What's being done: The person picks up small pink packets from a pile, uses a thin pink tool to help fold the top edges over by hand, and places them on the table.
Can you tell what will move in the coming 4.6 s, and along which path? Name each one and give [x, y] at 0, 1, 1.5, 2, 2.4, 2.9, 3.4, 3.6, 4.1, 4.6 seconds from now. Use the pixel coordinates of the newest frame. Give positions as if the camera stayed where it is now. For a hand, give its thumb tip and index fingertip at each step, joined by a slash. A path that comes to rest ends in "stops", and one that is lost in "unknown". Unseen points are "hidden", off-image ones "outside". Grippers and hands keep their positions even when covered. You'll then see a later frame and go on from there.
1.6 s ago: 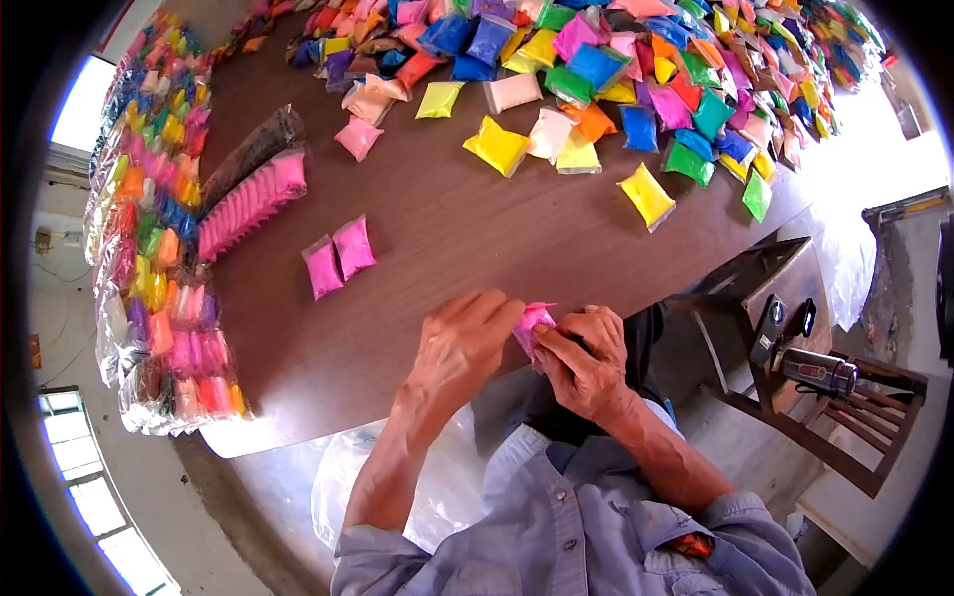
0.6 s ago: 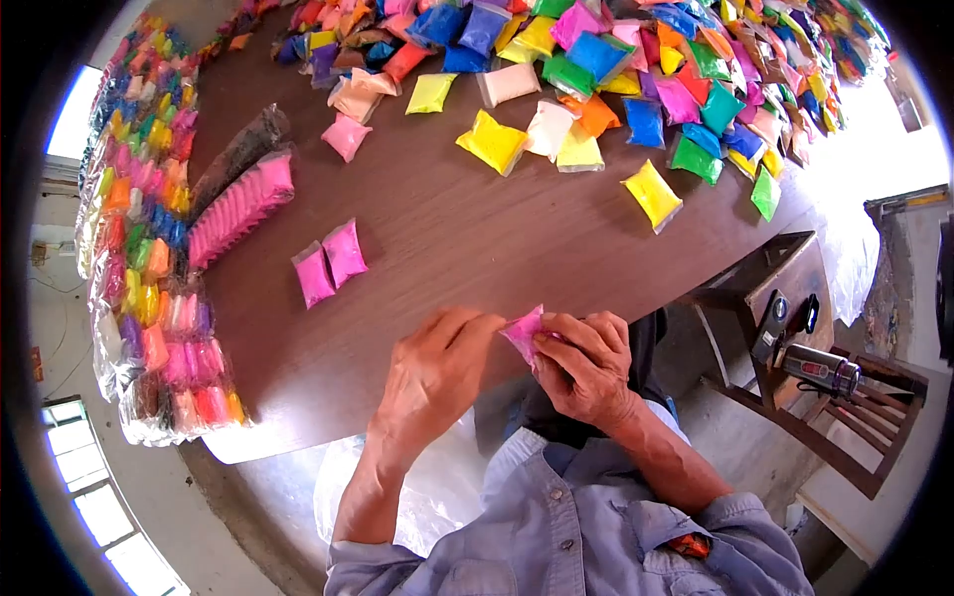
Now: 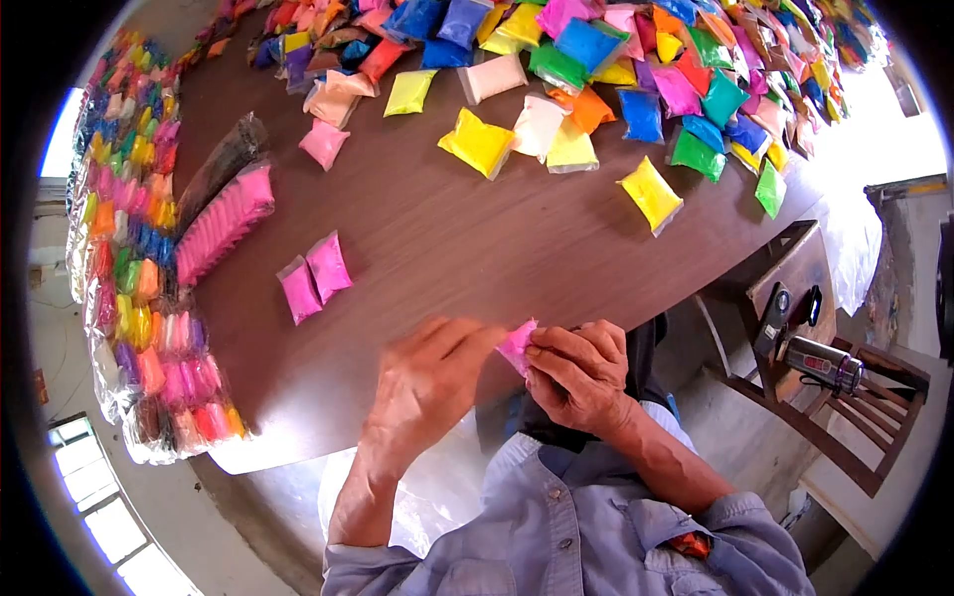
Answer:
left hand: [479, 349]/[499, 329] [478, 355]/[506, 334] [481, 358]/[510, 334] [482, 355]/[510, 334] [483, 352]/[512, 328] [500, 343]/[518, 324] [500, 361]/[512, 343] [508, 342]/[516, 328] [504, 350]/[514, 339] [502, 353]/[512, 342]

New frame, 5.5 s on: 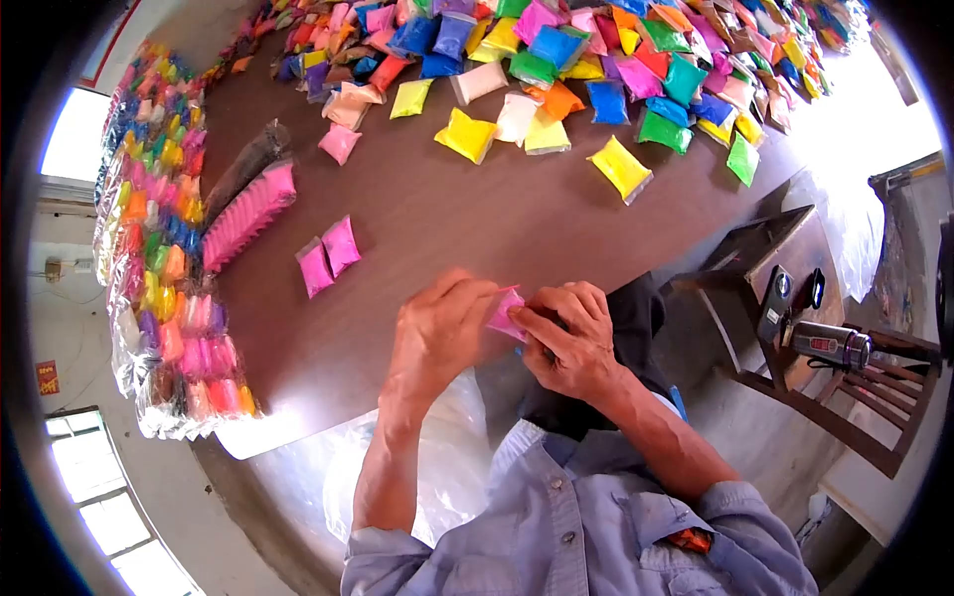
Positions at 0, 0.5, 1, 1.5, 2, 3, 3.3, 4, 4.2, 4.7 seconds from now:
small pink packet: [507, 313] [509, 315] [506, 317] [521, 321] [519, 313] [520, 310] [518, 311] [516, 314] [521, 313] [534, 327]
thin pink tool: hidden [481, 293] [486, 319] hidden hidden hidden hidden [477, 309] hidden hidden
left hand: [487, 307]/[498, 294] [464, 308]/[468, 299] [467, 335]/[467, 328] [493, 350]/[494, 342] [515, 355]/[519, 349] [499, 324]/[502, 334] [509, 329]/[511, 338] [473, 324]/[468, 319] [495, 316]/[487, 308] [502, 342]/[492, 337]
right hand: [535, 334]/[517, 315] [532, 330]/[521, 313] [535, 330]/[524, 318] [543, 355]/[552, 323] [553, 344]/[543, 332] [543, 342]/[545, 334] [543, 341]/[544, 332] [541, 338]/[543, 333] [548, 339]/[545, 331] [572, 313]/[576, 299]

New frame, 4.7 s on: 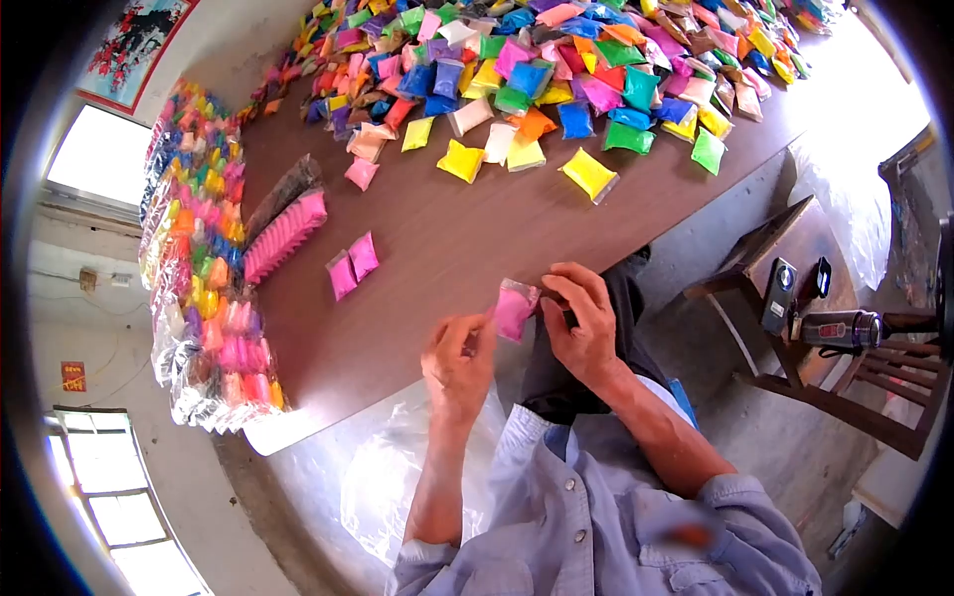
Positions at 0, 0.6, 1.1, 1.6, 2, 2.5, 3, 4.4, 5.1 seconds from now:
small pink packet: [514, 310] [513, 304] [522, 310] [522, 318] [530, 320] [532, 319] [527, 318] [663, 255] [676, 272]
thin pink tool: hidden hidden hidden [512, 266] [534, 289] hidden hidden [505, 309] [439, 258]
left hand: [489, 324]/[481, 321] [510, 327]/[507, 320] [511, 309]/[512, 304] [499, 281]/[500, 277] [511, 305]/[519, 299] [516, 303]/[518, 298] [504, 305]/[502, 303] [498, 317]/[493, 318] [438, 259]/[433, 269]
right hand: [549, 299]/[547, 283] [530, 316]/[541, 319] [524, 318]/[534, 327] [525, 325]/[536, 331] [529, 322]/[538, 327] [532, 323]/[540, 326] [533, 322]/[539, 327] [668, 267]/[675, 265] [678, 283]/[685, 280]

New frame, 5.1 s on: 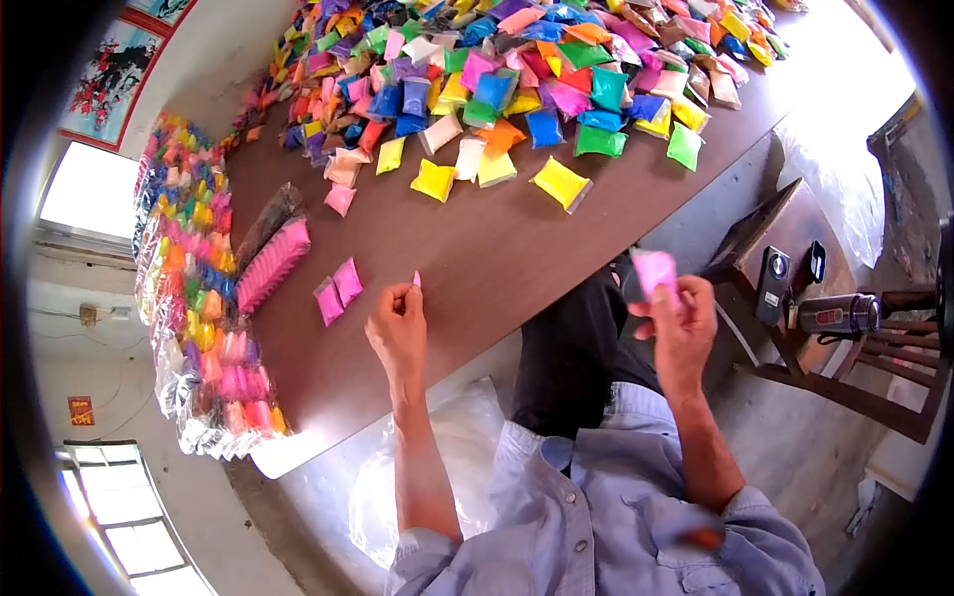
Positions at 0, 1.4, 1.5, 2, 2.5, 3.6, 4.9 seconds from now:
small pink packet: [656, 277] [539, 309] [539, 308] [541, 309] stops
thin pink tool: [417, 280] [517, 283] [514, 280] [523, 289] hidden [523, 305] hidden
left hand: [416, 282]/[414, 291] [506, 294]/[506, 289] [501, 291]/[501, 289] [514, 304]/[515, 297] [519, 311]/[520, 304] [512, 320]/[516, 311] [521, 313]/[519, 314]
right hand: [659, 288]/[667, 283] [538, 320]/[556, 307] [540, 316]/[557, 304] [539, 319]/[557, 307] [540, 317]/[558, 304] [547, 306]/[566, 306] [545, 305]/[565, 306]

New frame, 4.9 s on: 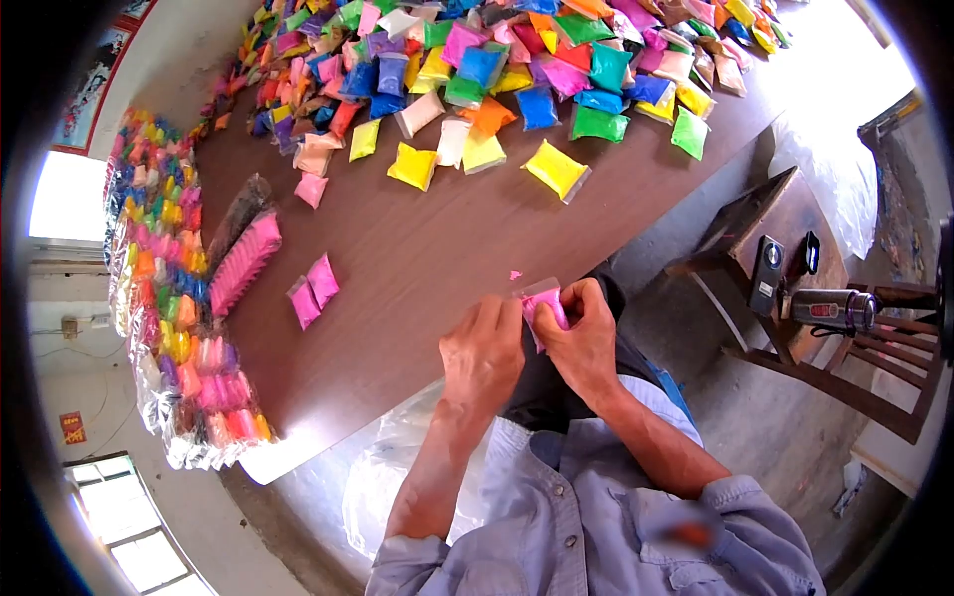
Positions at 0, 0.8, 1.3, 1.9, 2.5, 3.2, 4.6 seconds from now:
left hand: [515, 315]/[512, 316] [510, 320]/[513, 308] [507, 317]/[516, 307] [504, 320]/[513, 309] [512, 319]/[518, 308] [501, 311]/[511, 295] [500, 315]/[504, 309]

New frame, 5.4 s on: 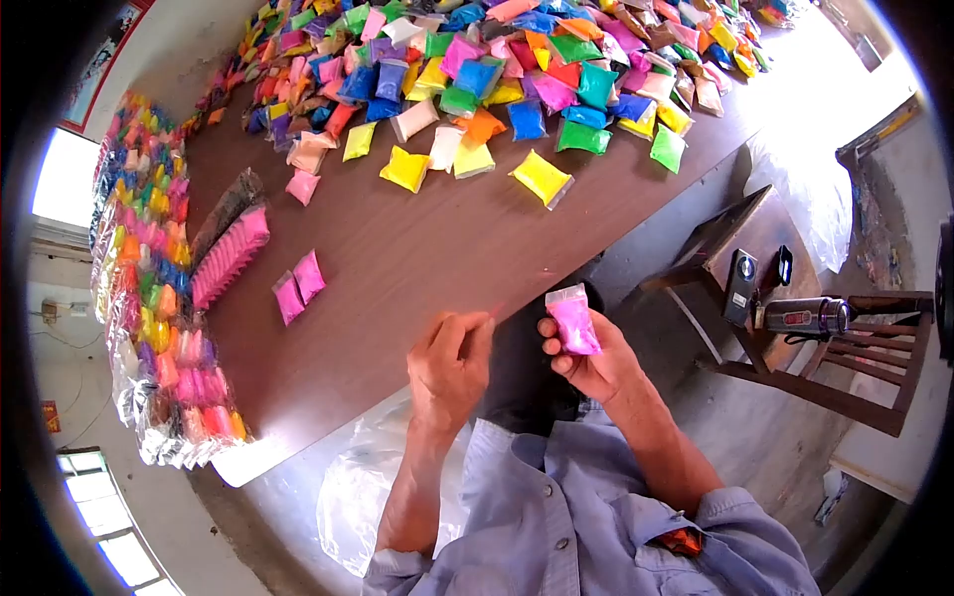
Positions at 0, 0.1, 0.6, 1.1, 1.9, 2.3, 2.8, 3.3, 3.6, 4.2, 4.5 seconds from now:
small pink packet: [574, 322] [571, 331] [593, 331] [588, 354] [584, 369] [582, 370] [577, 370] [564, 373] [564, 376] [572, 361] [576, 360]
thin pink tool: hidden [496, 318] [502, 315] [556, 341] [552, 363] [548, 363] [545, 366] stops
left hand: [485, 321]/[479, 319] [488, 328]/[484, 324] [495, 325]/[487, 321] [543, 349]/[541, 342] [533, 377]/[539, 364] [527, 378]/[536, 364] [526, 382]/[533, 368] [516, 382]/[527, 370] [522, 383]/[525, 374] [525, 376]/[521, 375] [530, 371]/[524, 369]
right hand: [579, 296]/[552, 306] [587, 293]/[552, 309] [623, 296]/[570, 310] [613, 328]/[560, 334] [609, 349]/[559, 353] [605, 353]/[557, 356] [596, 357]/[554, 358] [567, 381]/[544, 364] [559, 405]/[544, 369] [567, 393]/[552, 353] [568, 392]/[554, 350]

